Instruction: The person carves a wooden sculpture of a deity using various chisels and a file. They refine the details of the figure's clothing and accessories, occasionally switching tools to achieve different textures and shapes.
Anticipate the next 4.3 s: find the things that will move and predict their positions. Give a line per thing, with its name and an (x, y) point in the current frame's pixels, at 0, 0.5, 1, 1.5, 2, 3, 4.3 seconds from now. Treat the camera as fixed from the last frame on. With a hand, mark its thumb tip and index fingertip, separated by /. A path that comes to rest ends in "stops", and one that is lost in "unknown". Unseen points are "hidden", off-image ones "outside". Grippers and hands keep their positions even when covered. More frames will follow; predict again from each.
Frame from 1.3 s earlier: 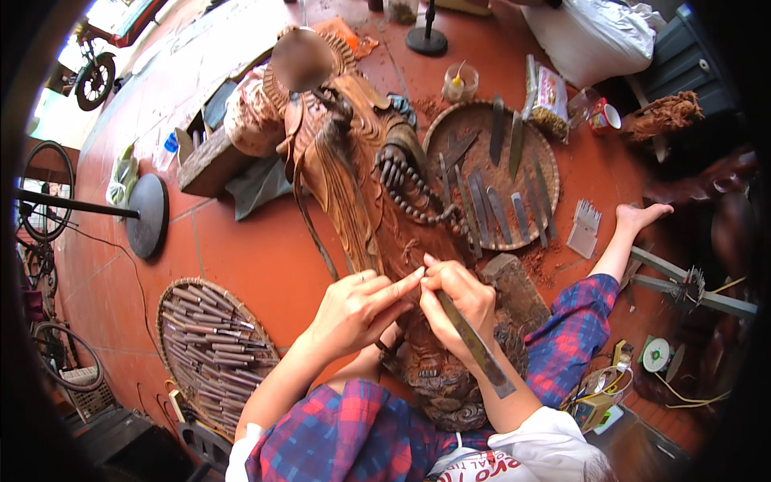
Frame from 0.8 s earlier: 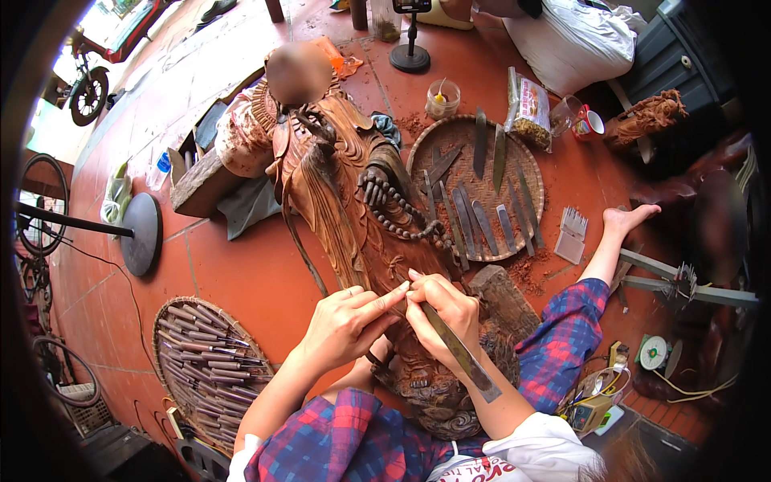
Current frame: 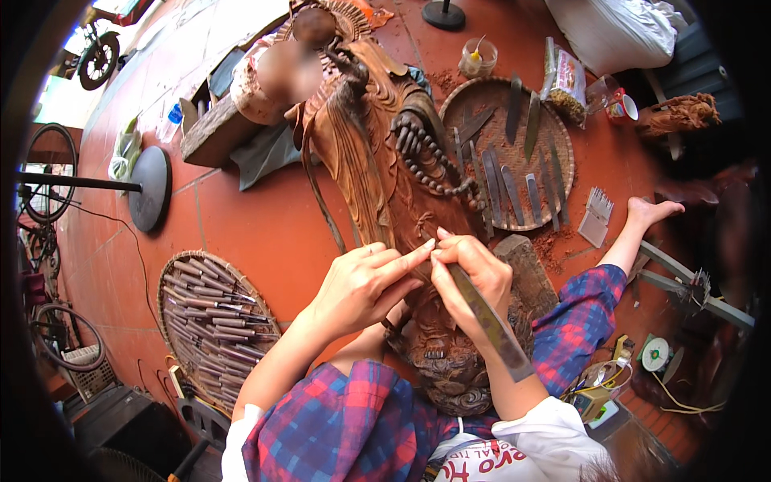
flat steel carving chisel: (484, 313) (485, 316) (488, 314) (490, 305) (491, 320) (486, 326) (469, 328)
right hand: (436, 259)/(442, 255) (436, 259)/(443, 255) (437, 257)/(446, 254) (437, 249)/(446, 250) (447, 275)/(458, 272) (440, 265)/(459, 277) (433, 266)/(449, 279)

